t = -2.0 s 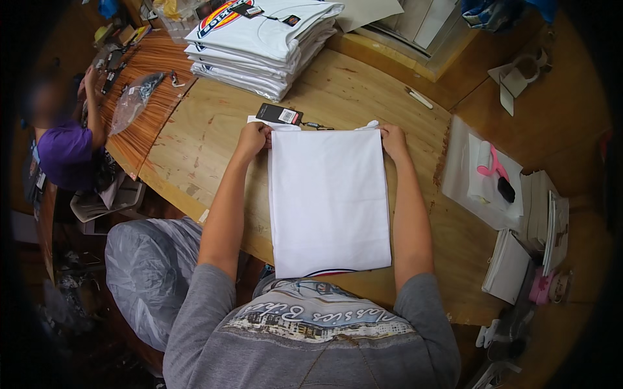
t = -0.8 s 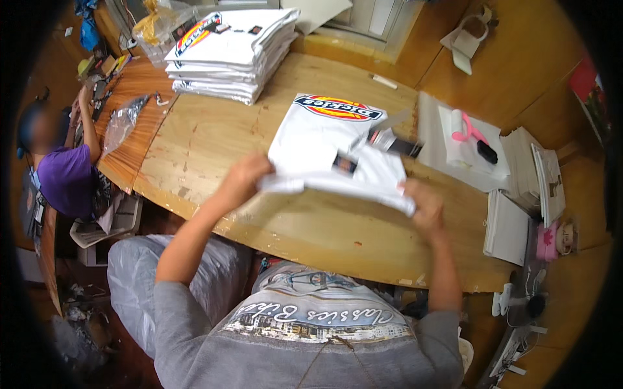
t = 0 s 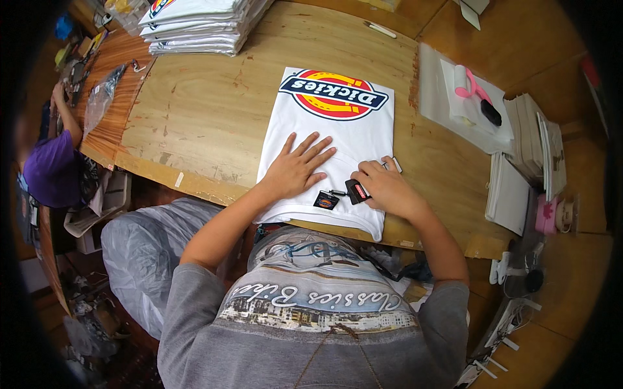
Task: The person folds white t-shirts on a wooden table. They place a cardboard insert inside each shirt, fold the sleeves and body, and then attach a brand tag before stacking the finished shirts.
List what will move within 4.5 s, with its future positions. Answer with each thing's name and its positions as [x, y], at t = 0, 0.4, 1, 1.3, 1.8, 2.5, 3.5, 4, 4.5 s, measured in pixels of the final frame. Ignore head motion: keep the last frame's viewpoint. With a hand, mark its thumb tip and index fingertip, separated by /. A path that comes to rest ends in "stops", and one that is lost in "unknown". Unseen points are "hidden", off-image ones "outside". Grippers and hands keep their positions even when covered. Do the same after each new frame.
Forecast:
bunch of brand hang tags: [365, 185] [354, 155] [347, 133] [336, 130] [333, 122] [334, 122] [334, 116] [335, 113] [344, 125]
left hand: [324, 173]/[332, 149] [341, 166]/[344, 159] [336, 145]/[352, 155] [329, 142]/[337, 138] [331, 142]/[331, 142] [327, 139]/[328, 141] [330, 127]/[330, 128] [335, 130]/[329, 132] [331, 137]/[325, 115]
right hand: [369, 199]/[356, 179] [366, 163]/[351, 137] [349, 140]/[354, 124] [354, 134]/[360, 116] [349, 154]/[355, 133] [360, 146]/[353, 139] [342, 121]/[355, 113] [327, 142]/[341, 124] [350, 150]/[343, 125]

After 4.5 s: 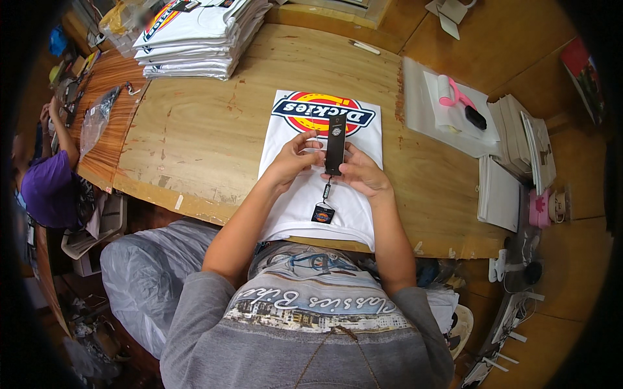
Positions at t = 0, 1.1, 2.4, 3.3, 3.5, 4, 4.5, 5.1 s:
bunch of brand hang tags: [335, 144] [334, 137] [328, 126] [330, 122] [332, 125] [334, 127] [323, 126] [328, 124]
left hand: [323, 155]/[317, 135] [330, 138]/[324, 129] [326, 136]/[321, 118] [329, 134]/[327, 118] [329, 132]/[324, 116] [331, 127]/[330, 118] [337, 124]/[316, 110] [333, 136]/[327, 121]
right hand: [342, 167]/[334, 143] [339, 149]/[337, 134] [334, 140]/[333, 127] [339, 142]/[332, 131] [336, 142]/[329, 132] [341, 139]/[341, 125] [329, 140]/[328, 132] [338, 142]/[339, 129]

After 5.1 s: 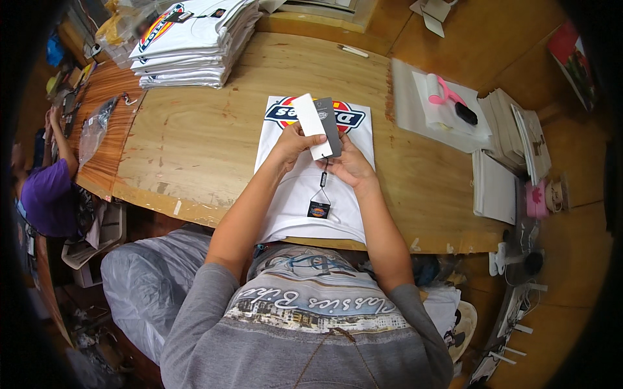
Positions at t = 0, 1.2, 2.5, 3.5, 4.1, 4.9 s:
folded white Dickies t-shirt: [313, 167] [313, 167] [313, 167] [313, 167] [318, 161] [323, 122]
bunch of brand hang tags: [319, 126] [317, 132] [314, 122] [319, 140] [319, 140] [305, 103]
left hand: [324, 138]/[319, 124] [315, 141]/[298, 114] [324, 130]/[306, 117] [307, 234]/[305, 189] [287, 226]/[269, 216] [356, 218]/[354, 197]
right hand: [330, 144]/[331, 131] [322, 143]/[317, 135] [314, 146]/[321, 132] [325, 238]/[314, 217] [370, 221]/[368, 203] [365, 175]/[368, 158]

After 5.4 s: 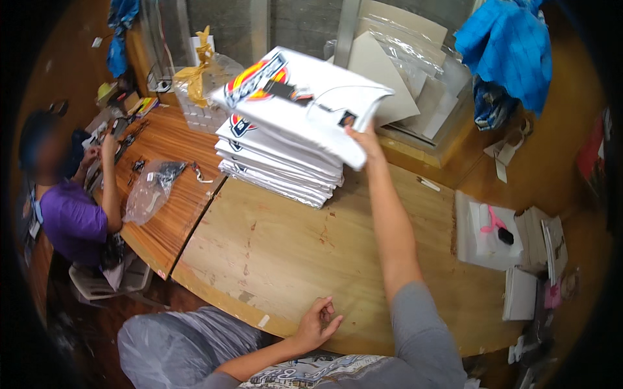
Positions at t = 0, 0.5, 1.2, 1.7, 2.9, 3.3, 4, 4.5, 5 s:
folded white Dickies t-shirt: [304, 97] [378, 169] hidden hidden hidden hidden hidden hidden hidden
left hand: [342, 318]/[333, 295] [353, 329]/[363, 309] outside outside outside outside outside outside outside
right hand: [348, 129]/[362, 113] [412, 269]/[427, 254] outside outside outside outside outside outside outside

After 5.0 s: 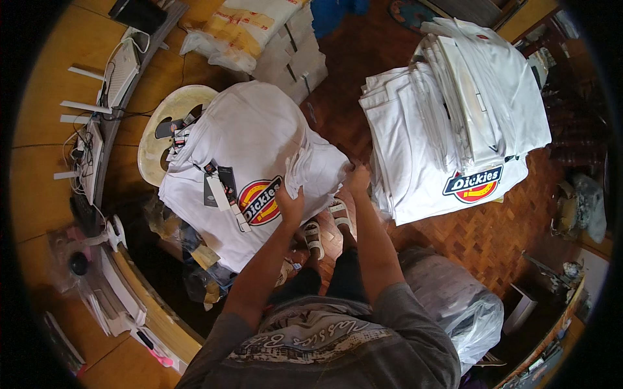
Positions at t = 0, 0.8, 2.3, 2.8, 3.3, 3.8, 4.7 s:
left hand: [299, 185]/[291, 175] [303, 185]/[295, 176] [293, 201]/[284, 185] [286, 191]/[281, 177] [297, 201]/[286, 182] [280, 195]/[269, 187] [335, 240]/[337, 232]
right hand: [348, 166]/[353, 159] [346, 171]/[350, 167] [320, 188]/[318, 189] [328, 176]/[330, 167] [307, 192]/[310, 187] [326, 173]/[328, 162] [288, 182]/[290, 167]

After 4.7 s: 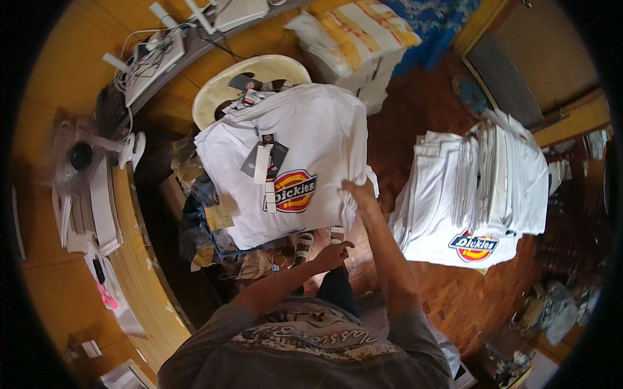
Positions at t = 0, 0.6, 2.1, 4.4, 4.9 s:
batch of white Dickies t-shirts: [290, 163] [343, 218] [280, 171] stops
unfolded white Dickies t-shirt: hidden hidden [291, 162] [374, 358] [457, 306]
left hand: [346, 252]/[349, 246] [282, 197]/[286, 192] [274, 252]/[284, 231] [260, 343]/[247, 327] [343, 320]/[341, 312]
right hand: [341, 183]/[345, 172] [391, 327]/[440, 236] [305, 260]/[303, 247] unknown

